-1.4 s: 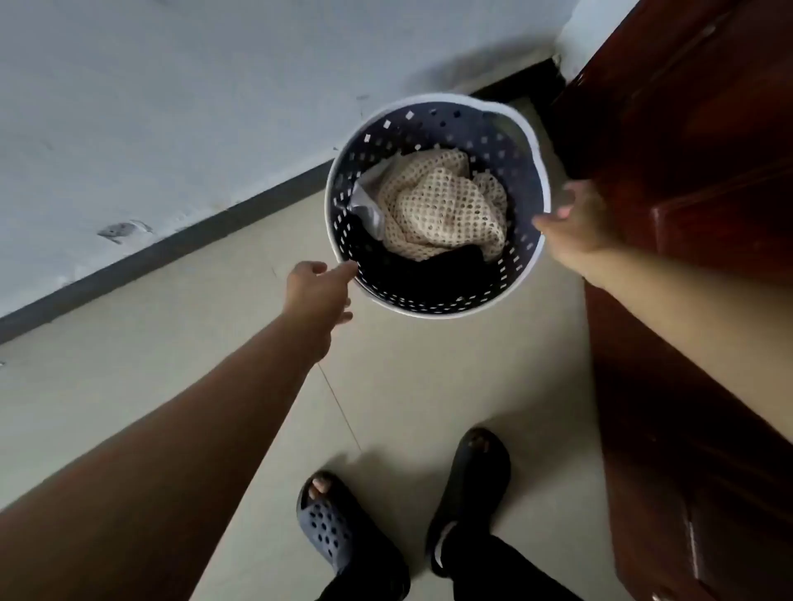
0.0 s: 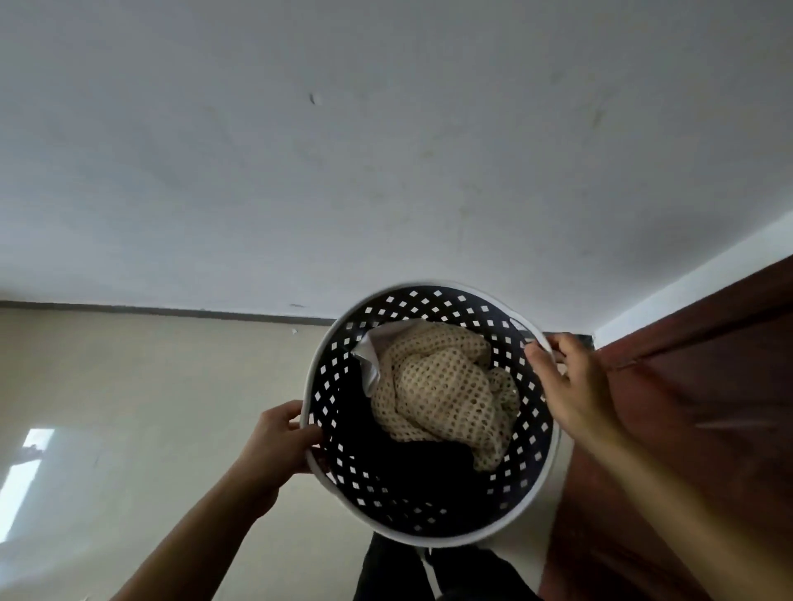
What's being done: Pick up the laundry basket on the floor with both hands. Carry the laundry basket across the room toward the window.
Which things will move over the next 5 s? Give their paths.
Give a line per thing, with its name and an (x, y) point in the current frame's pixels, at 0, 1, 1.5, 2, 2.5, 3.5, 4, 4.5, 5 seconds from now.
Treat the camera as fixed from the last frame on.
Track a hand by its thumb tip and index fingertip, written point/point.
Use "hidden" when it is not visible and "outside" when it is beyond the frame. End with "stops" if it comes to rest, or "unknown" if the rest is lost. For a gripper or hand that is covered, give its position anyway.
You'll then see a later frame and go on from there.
round perforated laundry basket with clothes: (430, 413) (42, 312) outside outside outside outside outside outside outside
left hand: (319, 441)/(333, 427) outside outside outside outside outside outside outside outside
right hand: (529, 345)/(527, 347) (101, 188)/(141, 213) outside outside outside outside outside outside outside

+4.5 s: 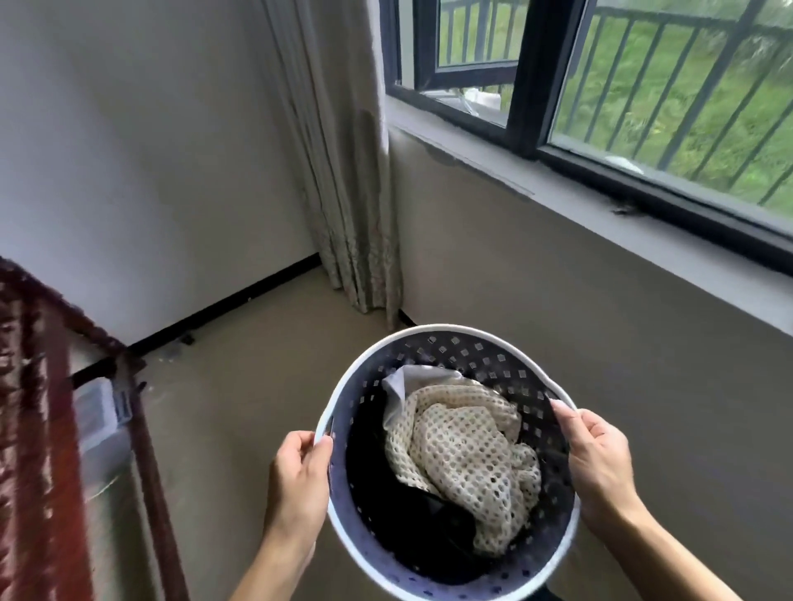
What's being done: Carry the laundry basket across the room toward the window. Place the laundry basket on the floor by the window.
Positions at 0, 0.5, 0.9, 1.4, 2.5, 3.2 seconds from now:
round perforated laundry basket with clothes: (449, 466) (365, 290) (282, 247) (224, 197) (234, 241) (276, 274)
left hand: (328, 436)/(331, 448) (279, 315)/(281, 324) (209, 270)/(205, 274) (154, 203)/(159, 215) (197, 247)/(195, 249) (247, 284)/(245, 284)
right hand: (553, 401)/(562, 434) (411, 235)/(424, 245) (320, 204)/(329, 212) (263, 166)/(269, 174) (266, 230)/(269, 241) (298, 266)/(304, 275)

